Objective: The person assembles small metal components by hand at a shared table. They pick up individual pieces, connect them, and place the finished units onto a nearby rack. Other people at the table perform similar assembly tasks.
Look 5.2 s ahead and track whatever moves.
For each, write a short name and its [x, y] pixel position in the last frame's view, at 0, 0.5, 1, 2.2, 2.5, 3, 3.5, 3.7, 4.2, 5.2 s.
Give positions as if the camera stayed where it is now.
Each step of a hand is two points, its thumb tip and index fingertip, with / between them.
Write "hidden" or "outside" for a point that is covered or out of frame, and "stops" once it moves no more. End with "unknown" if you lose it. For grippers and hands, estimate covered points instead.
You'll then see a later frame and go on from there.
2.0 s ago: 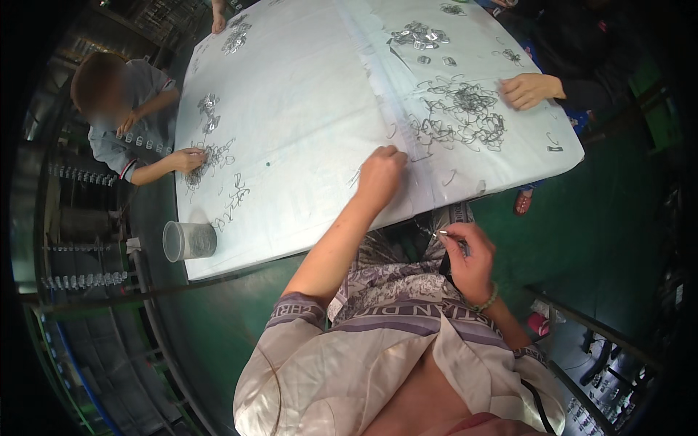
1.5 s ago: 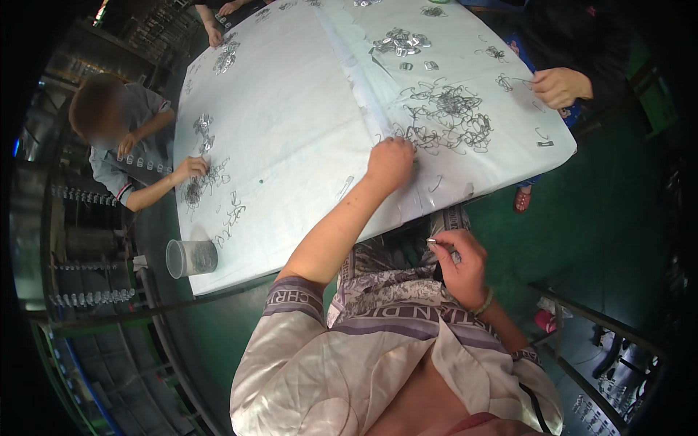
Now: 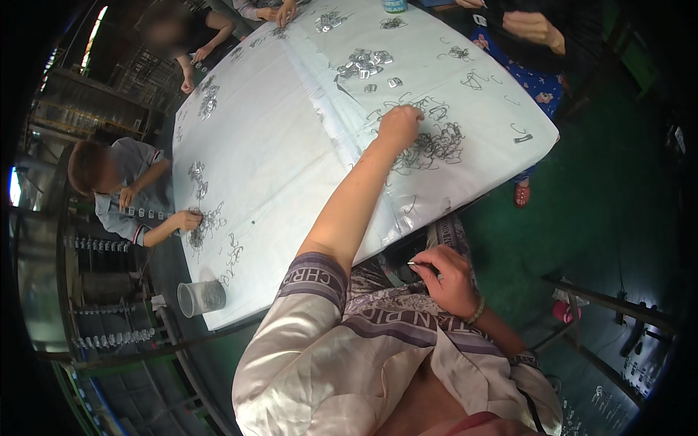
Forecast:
large pile of wire hooks: [432, 142] [418, 146] [417, 144] [427, 143] [423, 146] [410, 141] stops
left hand: [419, 130]/[423, 122] [394, 119]/[400, 114] [384, 115]/[391, 107] [405, 131]/[404, 129] [400, 131]/[400, 129] [377, 155]/[373, 149] [314, 205]/[312, 203] [321, 217]/[315, 217] [332, 209]/[326, 210] [287, 253]/[278, 254]
right hand: [417, 267]/[419, 261] [416, 264]/[419, 259] [414, 267]/[417, 261] [414, 264]/[416, 259] [414, 264]/[415, 259] [410, 269]/[412, 263] [411, 269]/[414, 264] [414, 268]/[416, 263] [422, 265]/[422, 261] [405, 261]/[406, 253]

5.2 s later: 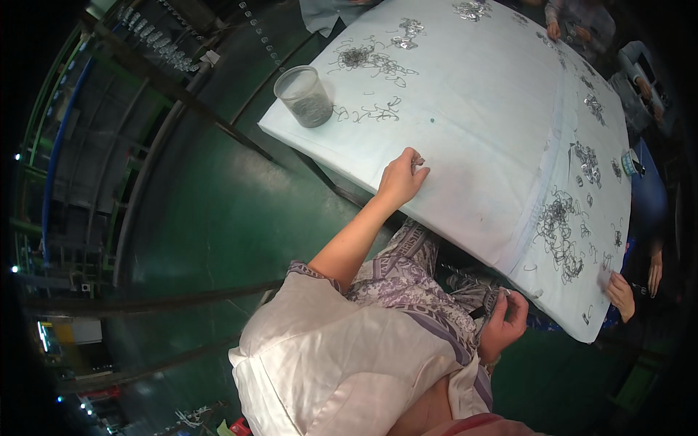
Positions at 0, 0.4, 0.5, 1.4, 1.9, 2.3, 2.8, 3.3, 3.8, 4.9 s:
chain of linked metal strips and hooks: [502, 291] [501, 300] [502, 302] hidden hidden hidden hidden hidden [473, 303] [446, 255]
small tangled clump of wire hooks: [353, 57] [353, 57] [353, 57] [367, 58] [361, 83] [364, 85] [363, 68] stops
left hand: [427, 172]/[417, 162] [435, 178]/[420, 170] [438, 173]/[422, 173] [355, 63]/[346, 62] [363, 84]/[360, 80] [365, 77]/[356, 71] [357, 63]/[355, 58] [383, 94]/[383, 90] [398, 144]/[400, 143] [416, 178]/[421, 172]
right hand: [503, 295]/[508, 291] [505, 305]/[511, 301] [504, 307]/[510, 303] [493, 320]/[502, 316] [492, 313]/[501, 311] [489, 312]/[498, 311] [488, 321]/[497, 320] [483, 313]/[492, 313] [476, 308]/[481, 309] [448, 270]/[452, 267]

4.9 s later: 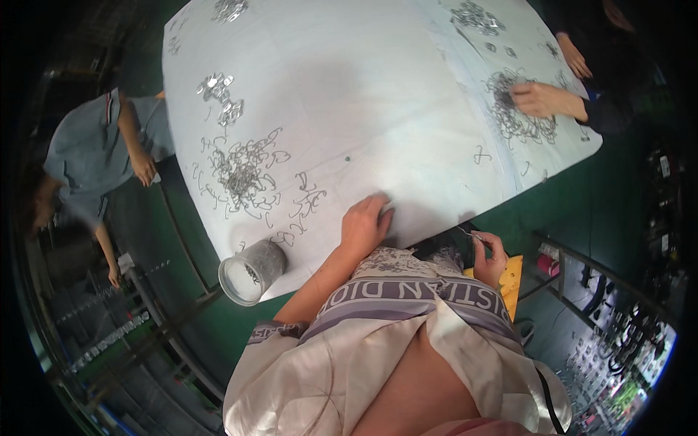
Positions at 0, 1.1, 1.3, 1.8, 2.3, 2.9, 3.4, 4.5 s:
chain of linked metal strips and hooks: [466, 231] [485, 235] [489, 241] [499, 241] [494, 236] [484, 230] [477, 234] [502, 233]
left hand: [390, 212]/[388, 204] [459, 158]/[456, 151] [452, 157]/[450, 151] [444, 158]/[446, 153] [453, 162]/[448, 162] [454, 167]/[450, 165] [436, 160]/[437, 157] [496, 238]/[497, 235]
right hand: [478, 239]/[478, 236] [494, 242]/[497, 240] [498, 246]/[502, 244] [508, 245]/[512, 243] [512, 238]/[515, 233] [499, 231]/[502, 226] [492, 234]/[495, 229] [500, 240]/[515, 226]

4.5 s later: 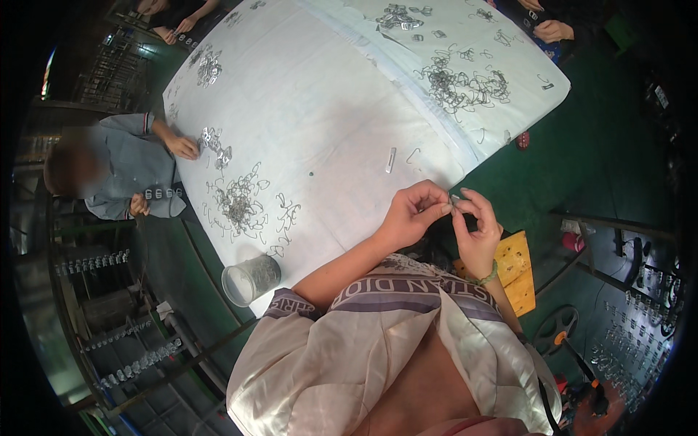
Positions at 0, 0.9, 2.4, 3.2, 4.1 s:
chain of linked metal strips and hooks: [453, 202] [440, 222] [459, 211] [463, 202] [496, 183]
flat rectangular metal strip: [390, 159] [390, 159] [474, 193] [483, 198] [524, 165]
single wire hook: [413, 156] [413, 156] [413, 156] [413, 150] [495, 166]
left hand: [446, 208]/[446, 205] [438, 225]/[439, 223] [455, 213]/[454, 207] [407, 158]/[407, 158] [487, 179]/[486, 177]
right hand: [455, 210]/[464, 191] [454, 205]/[457, 191] [472, 201]/[473, 194] [481, 205]/[484, 201] [498, 189]/[501, 186]

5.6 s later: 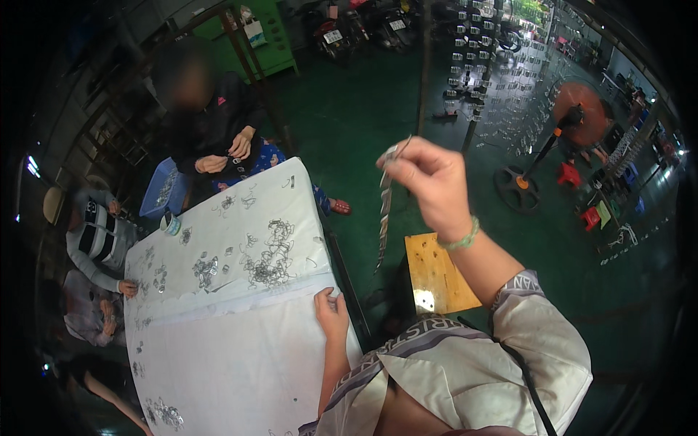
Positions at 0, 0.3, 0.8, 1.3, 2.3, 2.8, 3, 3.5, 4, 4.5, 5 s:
chain of linked metal strips and hooks: [385, 207] [435, 170] [505, 145] [538, 76] hidden hidden hidden hidden hidden hidden hidden
flat rectangular metal strip: [390, 155] [452, 105] hidden hidden hidden hidden hidden hidden hidden hidden hidden
yellow wooden stool: [442, 272] [442, 272] [442, 272] [442, 272] [442, 272] [442, 272] [442, 272] [444, 272] [441, 270] [460, 245] [462, 234]
left hand: [339, 296]/[331, 291] [344, 303]/[336, 297] [338, 306]/[331, 301] [330, 308]/[322, 304] [326, 309]/[317, 307] [327, 309]/[316, 307] [330, 307]/[319, 306] [411, 293]/[396, 287] [425, 276]/[407, 281] [447, 255]/[428, 257] [450, 251]/[431, 248]
right hand: [386, 168]/[384, 162] [448, 109]/[442, 104] [530, 67]/[523, 67] [548, 15]/[545, 17] outside [561, 17]/[559, 13] [569, 58]/[566, 52] [483, 263]/[490, 263] [476, 248]/[467, 255] [486, 225]/[479, 229] [459, 231]/[460, 221]

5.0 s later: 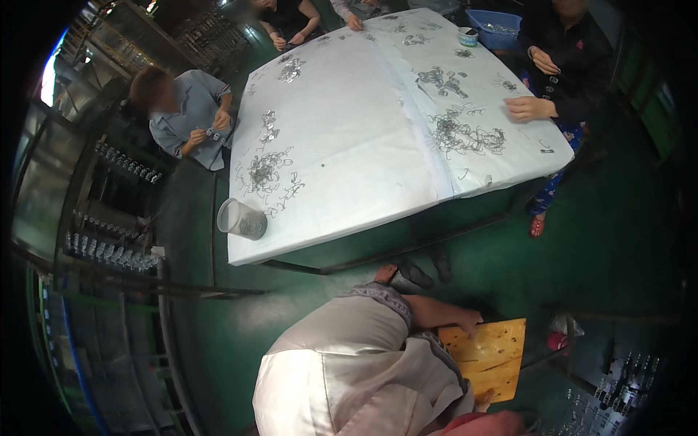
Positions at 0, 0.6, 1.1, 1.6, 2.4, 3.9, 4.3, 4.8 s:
large pile of wire hooks: [467, 134] [467, 134] [467, 134] [470, 135] [488, 134] [495, 132] stops
yellow wooden stool: [484, 359] [502, 358] [502, 358] [502, 358] hidden hidden hidden hidden
small silver buckle: hidden hidden hidden hidden [463, 95] [459, 92] [459, 92] [467, 119]
left hand: [469, 340]/[479, 320] [424, 287]/[432, 276] [412, 217]/[422, 206] [457, 146]/[446, 118] [487, 158]/[478, 129] [463, 108]/[465, 107] [464, 106]/[462, 106] [473, 125]/[470, 126]
right hand: [488, 356]/[499, 359] [483, 345]/[498, 354] [466, 288]/[489, 287] [450, 193]/[483, 173] [491, 149]/[508, 132] stops

